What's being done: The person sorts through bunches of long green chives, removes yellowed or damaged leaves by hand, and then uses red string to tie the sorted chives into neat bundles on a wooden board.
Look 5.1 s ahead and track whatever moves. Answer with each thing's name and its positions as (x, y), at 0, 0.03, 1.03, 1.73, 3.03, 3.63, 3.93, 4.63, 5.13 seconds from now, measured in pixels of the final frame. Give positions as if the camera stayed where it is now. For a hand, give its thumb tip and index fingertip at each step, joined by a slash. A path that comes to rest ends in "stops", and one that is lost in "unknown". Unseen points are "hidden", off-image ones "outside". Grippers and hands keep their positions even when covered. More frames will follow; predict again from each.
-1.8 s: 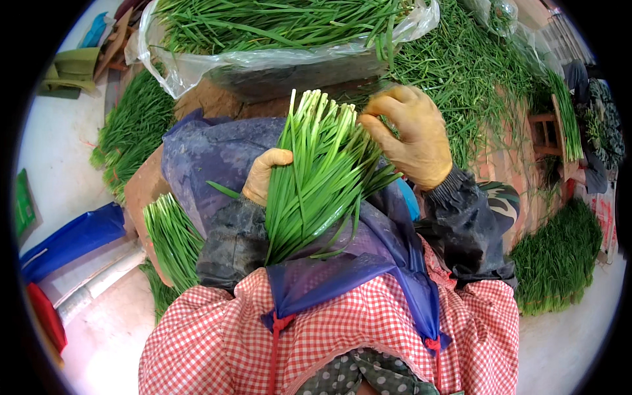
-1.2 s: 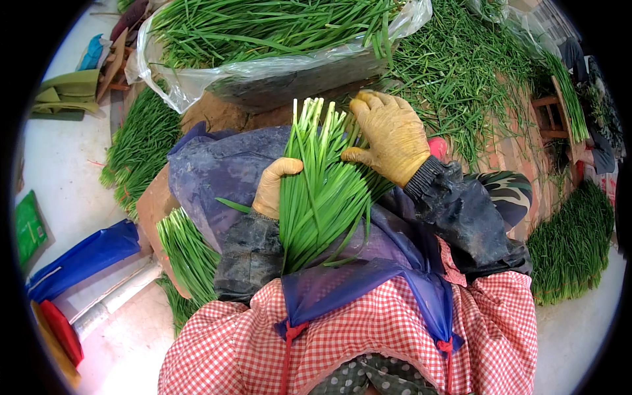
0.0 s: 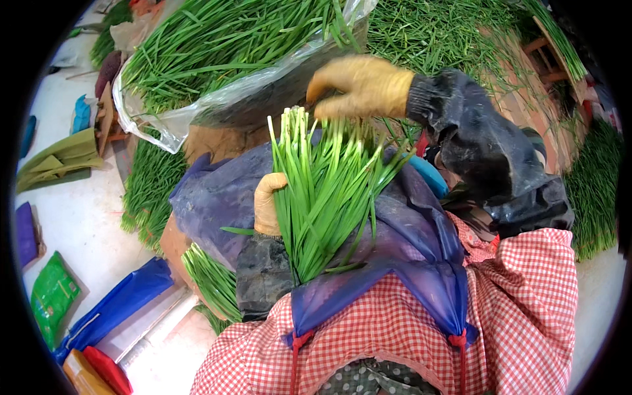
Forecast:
bunch of green chives: (321, 193) (320, 193) (327, 197) (329, 194) (333, 191) (338, 199) (333, 202) (350, 196) (323, 187)
left hand: (281, 178)/(307, 162) (281, 178)/(308, 162) (288, 180)/(313, 159) (303, 181)/(322, 172) (306, 188)/(317, 167) (313, 189)/(327, 169) (307, 184)/(326, 177) (320, 171)/(346, 166) (293, 164)/(318, 154)
right hand: (327, 104)/(325, 90) (316, 127)/(315, 112) (322, 121)/(330, 119) (362, 160)/(363, 130) (432, 74)/(430, 69) (348, 164)/(351, 158) (352, 127)/(352, 123) (427, 95)/(425, 101) (346, 65)/(317, 86)

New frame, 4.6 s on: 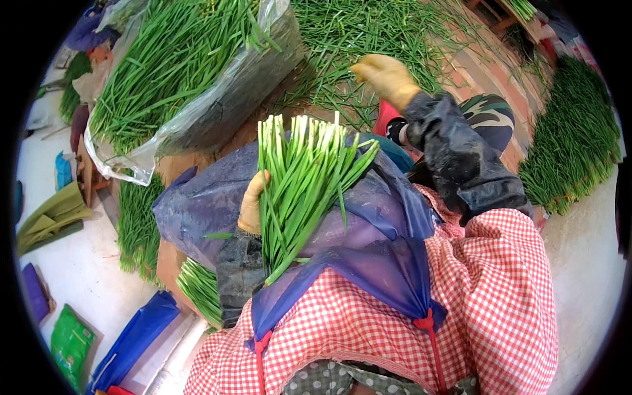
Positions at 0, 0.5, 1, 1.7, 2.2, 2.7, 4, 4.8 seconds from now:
bunch of green chives: (299, 188) (270, 185) (258, 189) (265, 193) (260, 196) (248, 195) (270, 184) (294, 200)
left hand: (263, 171)/(291, 161) (237, 171)/(259, 156) (214, 185)/(267, 153) (228, 197)/(277, 164) (218, 183)/(274, 154) (219, 183)/(236, 149) (233, 161)/(274, 131) (297, 167)/(289, 123)
right hand: (355, 72)/(357, 79) (259, 69)/(243, 95) (292, 85)/(274, 70) (290, 47)/(280, 53) (279, 140)/(246, 141) (285, 218)/(269, 218) (310, 43)/(279, 48) (284, 85)/(275, 103)

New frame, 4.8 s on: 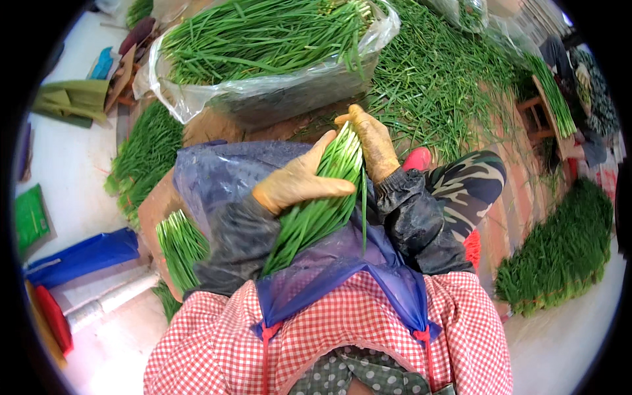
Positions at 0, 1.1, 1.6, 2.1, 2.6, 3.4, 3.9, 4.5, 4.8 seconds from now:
bunch of green chives: (321, 202) (330, 201) (341, 174) (442, 115) (443, 32) (181, 253) (195, 261) (200, 266) (200, 274)
bunch of green chives: (184, 249) (184, 249) (184, 249) (184, 249) (184, 249) (185, 307) hidden hidden hidden
red tying string: hidden hidden hidden hidden (219, 229) (219, 229) (219, 229) (214, 241) (166, 237)
left hand: (343, 176)/(346, 139) (334, 171)/(337, 164) (326, 176)/(324, 132) (420, 88)/(421, 59) (365, 82)/(308, 41) (182, 254)/(145, 265) (193, 250)/(165, 260) (190, 251)/(160, 262) (190, 248)/(166, 262)
right hand: (357, 107)/(341, 117) (336, 130)/(327, 133) (376, 87)/(374, 87) (472, 43)/(470, 41) outside (151, 229)/(152, 228) (155, 201)/(154, 199) (213, 233)/(215, 232) (176, 242)/(177, 239)

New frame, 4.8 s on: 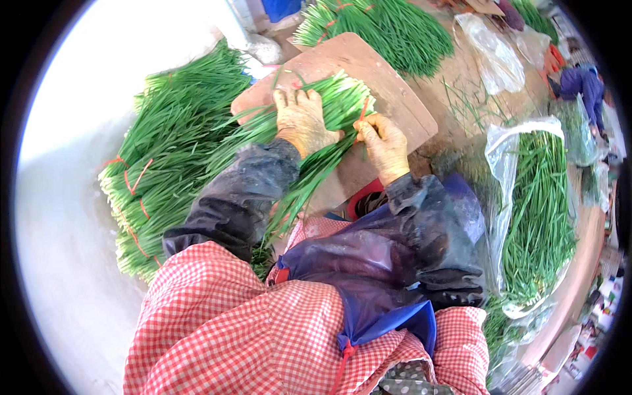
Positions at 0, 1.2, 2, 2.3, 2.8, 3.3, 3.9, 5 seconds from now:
bunch of green chives: (301, 148) (304, 149) (308, 146) (309, 146) (313, 145) (311, 146) (307, 150) (325, 176)
red tying string: (363, 113) (305, 93) (307, 90) (306, 92) (313, 94) (312, 93) (315, 104) (350, 145)
left hand: (336, 134)/(306, 91) (303, 108)/(300, 107) (306, 95)/(302, 95) (305, 98)/(305, 97) (314, 102)/(317, 97) (308, 92)/(315, 94) (310, 89)/(304, 93) (357, 112)/(346, 88)
right hand: (357, 128)/(359, 127) (314, 99)/(317, 94) (311, 97)/(316, 98) (311, 99)/(317, 99) (318, 98)/(319, 95) (316, 96)/(321, 95) (308, 106)/(309, 92) (348, 147)/(340, 156)

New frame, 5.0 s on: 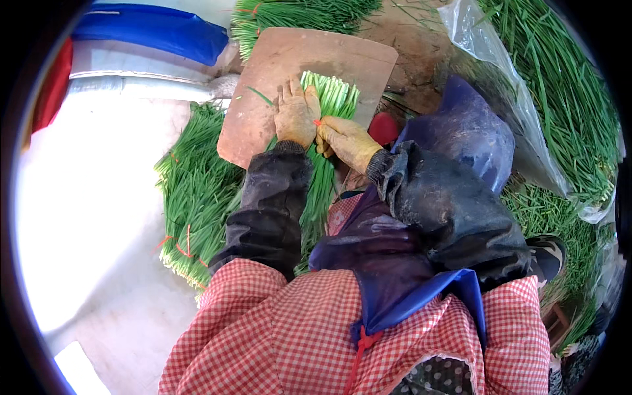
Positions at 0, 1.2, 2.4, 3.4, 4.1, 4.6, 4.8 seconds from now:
bunch of green chives: (318, 163) (269, 166) (337, 71) (311, 50) (469, 7) (493, 55) (489, 66)
red tying string: (318, 123) hidden (307, 119) (321, 90) (457, 127) (428, 107) (425, 101)
left hand: (312, 88)/(292, 75) (352, 165)/(353, 149) (298, 110)/(284, 74) (304, 90)/(326, 94) (423, 6)/(414, 4) outside (341, 21)/(361, 36)
right hand: (319, 127)/(317, 139) (241, 153)/(238, 142) (333, 107)/(332, 112) (434, 82)/(399, 84) (505, 48)/(507, 26) (521, 81)/(513, 72) (517, 82)/(504, 69)

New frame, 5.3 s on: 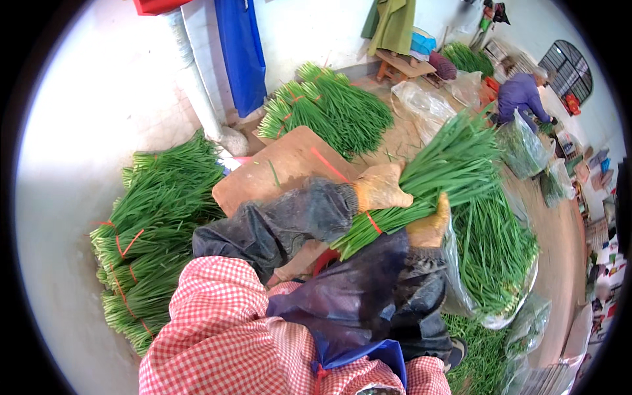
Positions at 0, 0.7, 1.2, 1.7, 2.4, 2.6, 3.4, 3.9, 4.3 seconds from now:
bunch of green chives: (430, 178) (353, 120) hidden hidden hidden hidden hidden (352, 118) (352, 118)
red tying string: hidden hidden hidden hidden hidden hidden hidden (479, 380) (354, 236)
left hand: (406, 199)/(407, 172) (347, 119)/(365, 105) (373, 146)/(380, 139) (406, 151)/(410, 140) (389, 160)/(395, 152) (406, 187)/(418, 180) (466, 315)/(484, 309) (455, 383)/(485, 349) (361, 232)/(366, 243)
right hand: (444, 192)/(431, 177) (476, 337)/(473, 331) outside (355, 393)/(350, 394) (344, 388)/(338, 388) outside outside outside (417, 267)/(423, 256)

